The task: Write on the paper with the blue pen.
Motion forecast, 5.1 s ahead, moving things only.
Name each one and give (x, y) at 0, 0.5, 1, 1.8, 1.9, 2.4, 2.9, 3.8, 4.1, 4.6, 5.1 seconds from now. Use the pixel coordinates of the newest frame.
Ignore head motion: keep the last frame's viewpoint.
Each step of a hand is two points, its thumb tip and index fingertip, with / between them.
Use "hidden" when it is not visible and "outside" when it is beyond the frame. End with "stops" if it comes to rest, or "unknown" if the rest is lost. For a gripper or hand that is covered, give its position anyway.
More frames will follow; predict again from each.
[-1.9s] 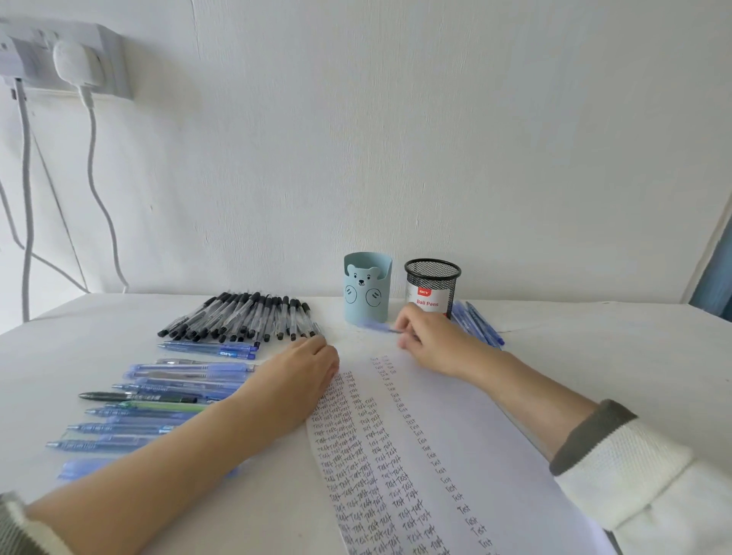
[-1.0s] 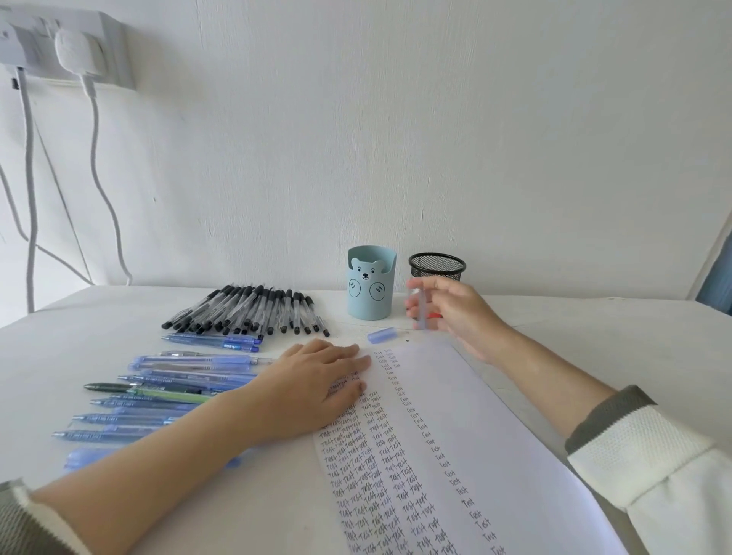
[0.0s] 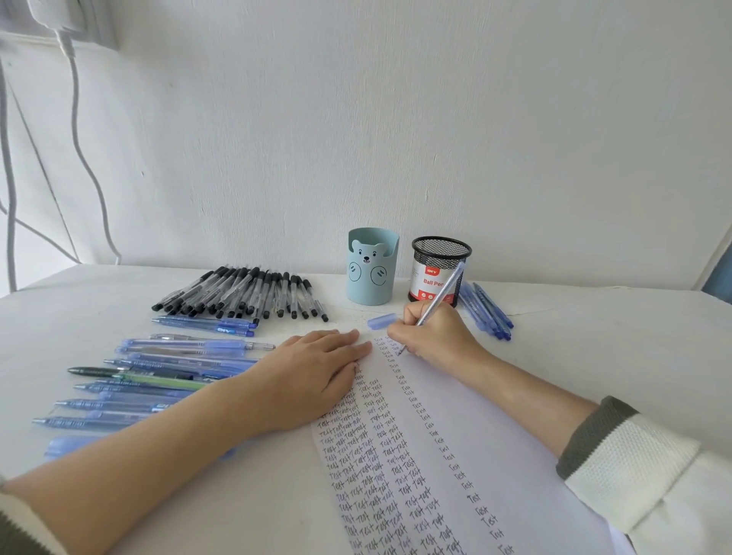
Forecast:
light blue stick pen: (435, 304) (434, 304) (436, 302) (445, 299) (458, 298) (423, 336) (441, 307) (403, 327) (406, 326) (419, 305) (406, 309)
light blue pen cap: (382, 322) (382, 322) (382, 322) (382, 322) (382, 322) (382, 322) (383, 323) (378, 321) (378, 320) (395, 257) (408, 237)
right hand: (394, 331)/(413, 339) (394, 333)/(412, 340) (396, 332)/(415, 338) (396, 311)/(414, 328) (405, 283)/(411, 314) (386, 334)/(397, 318) (434, 312)/(423, 298) (403, 334)/(398, 310) (413, 331)/(405, 307) (406, 269)/(396, 269) (390, 203)/(377, 271)

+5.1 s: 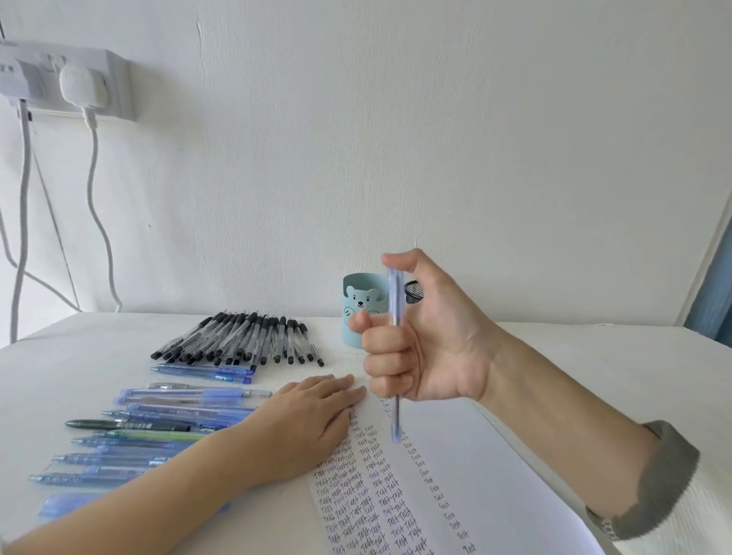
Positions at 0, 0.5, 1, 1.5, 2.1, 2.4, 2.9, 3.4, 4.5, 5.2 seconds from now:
light blue stick pen: (396, 360) (496, 313) (503, 335) (512, 365) stops
light blue pen cap: (396, 294) (487, 295) hidden hidden hidden hidden hidden hidden hidden hidden
blue retractable pen: (206, 367) (206, 367) (206, 367) (277, 386) (356, 407) (368, 394) (431, 326) (423, 348) (429, 351) (430, 351)
left hand: (350, 411)/(368, 386) (354, 408)/(371, 380) (328, 354)/(330, 341) (271, 361)/(262, 351) (315, 377)/(325, 371) (315, 382)/(327, 375) (349, 403)/(352, 399) (375, 427)/(375, 387) stops
right hand: (380, 261)/(369, 322) (503, 324)/(500, 300) (489, 327)/(480, 315) (436, 326)/(422, 332) (384, 384)/(340, 408) (375, 387)/(370, 386) (426, 275)/(425, 305) (401, 335)/(383, 352) (388, 379)/(413, 390) (391, 381)/(417, 388)

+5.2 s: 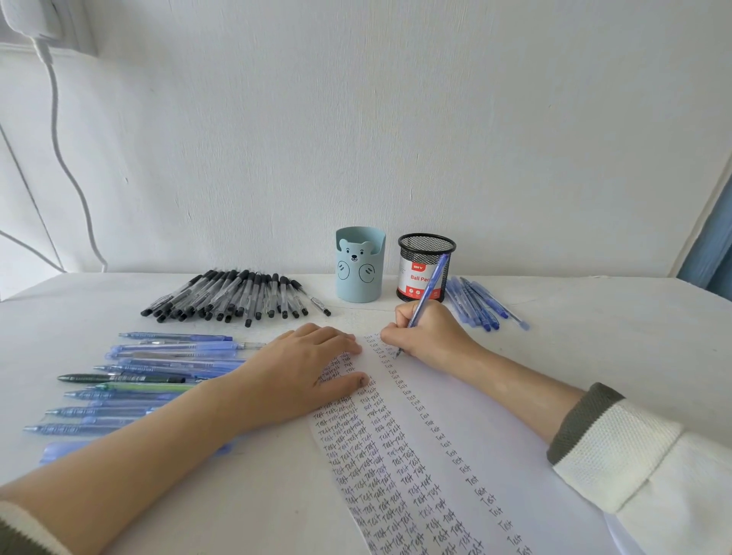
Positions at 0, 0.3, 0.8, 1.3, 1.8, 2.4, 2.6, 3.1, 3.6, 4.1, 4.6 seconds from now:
blue retractable pen: (424, 301) (426, 299) (435, 297) (416, 280) (407, 290) (482, 233) (514, 261) (491, 300) hidden hidden hidden
clear stick pen: (167, 342) (167, 342) (167, 342) (167, 342) (167, 342) hidden hidden hidden hidden (341, 350) (370, 342)
left hand: (370, 375)/(369, 342) (370, 375)/(369, 341) (368, 376)/(369, 341) (369, 376)/(370, 341) (368, 376)/(368, 342) (368, 376)/(368, 341) (368, 376)/(370, 342) (369, 375)/(370, 341) (272, 340)/(266, 335) (401, 397)/(403, 384) (337, 347)/(334, 347)
right hand: (386, 333)/(411, 338) (388, 332)/(412, 339) (394, 315)/(404, 333) (414, 259)/(401, 275) (399, 269)/(391, 261) (483, 219)/(475, 221) (517, 259)/(521, 256) (508, 297)/(510, 318) (450, 282)/(444, 281) (425, 306)/(416, 308) (377, 344)/(372, 341)

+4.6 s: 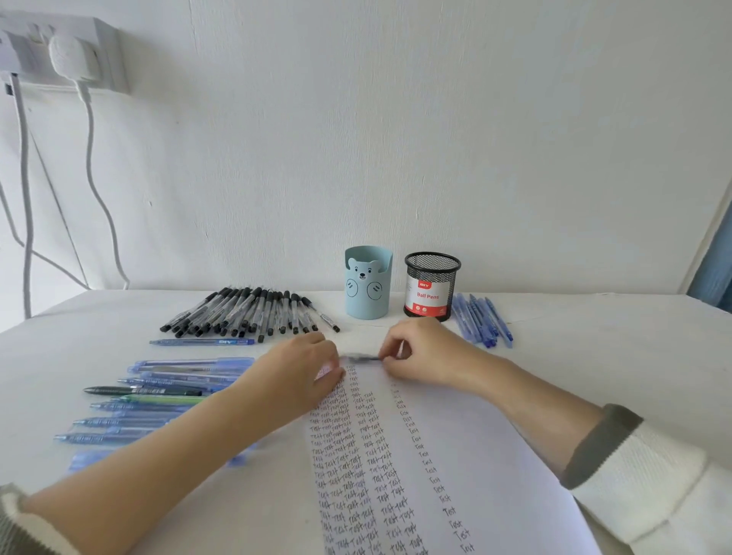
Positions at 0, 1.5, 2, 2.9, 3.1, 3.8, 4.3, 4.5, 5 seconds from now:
clear stick pen: (377, 358) (447, 331) (435, 326) (437, 326) (438, 326) (453, 318) (462, 332) (427, 328) (418, 338)
clear pen cap: (356, 358) (382, 337) stops
left hand: (346, 363)/(342, 363) (367, 380)/(383, 350) (363, 380)/(386, 359) (363, 381)/(385, 358) (363, 380)/(386, 360) (372, 381)/(386, 360) (363, 382)/(387, 357) (364, 381)/(387, 358) (372, 382)/(385, 359)
right hand: (385, 361)/(380, 358) (395, 331)/(402, 340) (394, 352)/(414, 362) (397, 354)/(416, 362) (397, 356)/(416, 364) (397, 329)/(415, 345) (439, 306)/(425, 286) (439, 330)/(418, 319) (429, 334)/(412, 328)

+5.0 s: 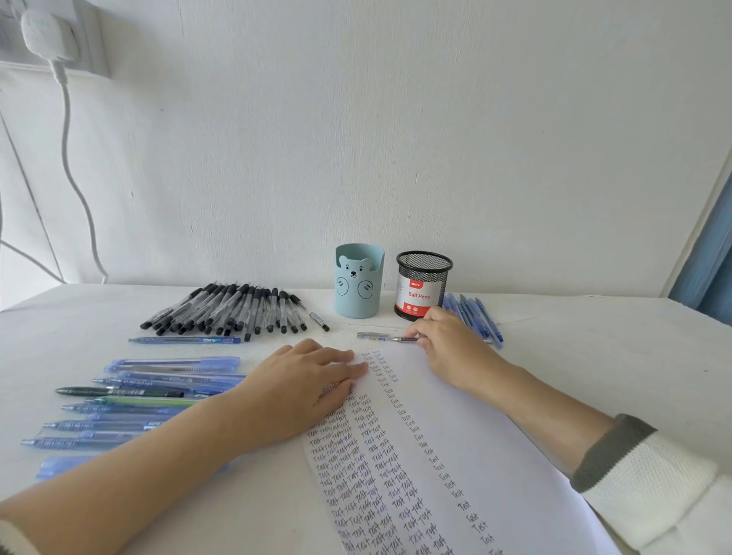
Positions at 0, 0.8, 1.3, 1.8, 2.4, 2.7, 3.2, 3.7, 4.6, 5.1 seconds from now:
clear stick pen: (409, 339) (408, 320) (437, 303) (498, 308) hidden hidden hidden hidden hidden hidden
clear pen cap: (373, 335) (380, 276) (433, 255) (492, 300) hidden hidden hidden hidden hidden hidden
blue retractable pen: (185, 340) (185, 340) (185, 340) (185, 340) (185, 340) (182, 341) (367, 386) (360, 382) (429, 321) (430, 327)
left hand: (363, 383)/(375, 359) (360, 384)/(377, 358) (362, 385)/(376, 359) (354, 380)/(375, 359) (247, 337)/(270, 317) (202, 333)/(220, 323) (370, 401)/(376, 393) (306, 358)/(317, 358) (356, 388)/(363, 361) (356, 383)/(362, 360)
right hand: (420, 334)/(402, 328) (398, 298)/(384, 300) (432, 248)/(421, 277) (511, 317)/(501, 314) (463, 295)/(455, 304) (420, 324)/(413, 330) (418, 331)/(409, 338) (362, 373)/(353, 369) (413, 300)/(384, 314) (388, 350)/(413, 365)

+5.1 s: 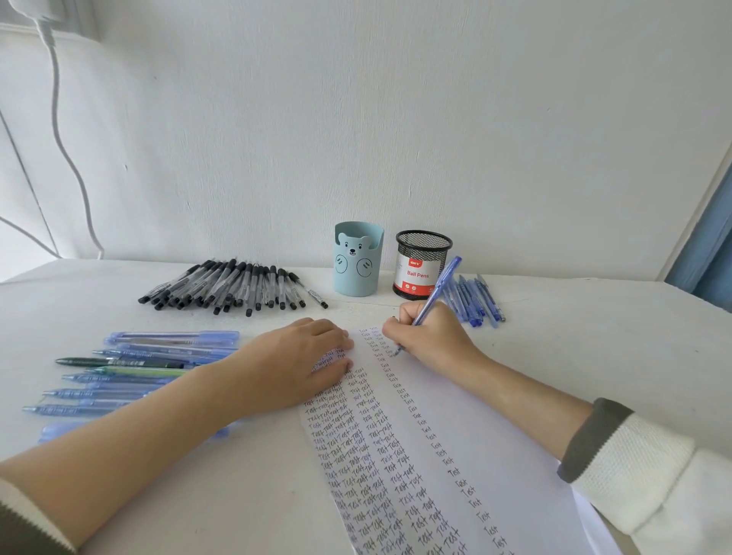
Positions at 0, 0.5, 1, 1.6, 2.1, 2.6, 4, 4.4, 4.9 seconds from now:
blue retractable pen: (429, 303) (427, 304) (427, 304) (428, 303) (439, 284) (433, 284) (493, 296) hidden hidden
left hand: (355, 357)/(361, 336) (356, 360)/(360, 337) (356, 358)/(362, 334) (356, 358)/(362, 334) (356, 358)/(361, 336) (355, 361)/(364, 338) (359, 361)/(364, 338) (286, 314)/(309, 303) (216, 318)/(235, 321)
right hand: (387, 327)/(412, 340) (384, 330)/(404, 343) (387, 334)/(408, 343) (390, 334)/(409, 344) (402, 297)/(412, 327) (424, 261)/(401, 267) (515, 304)/(497, 312) (412, 308)/(397, 323) (418, 317)/(403, 329)

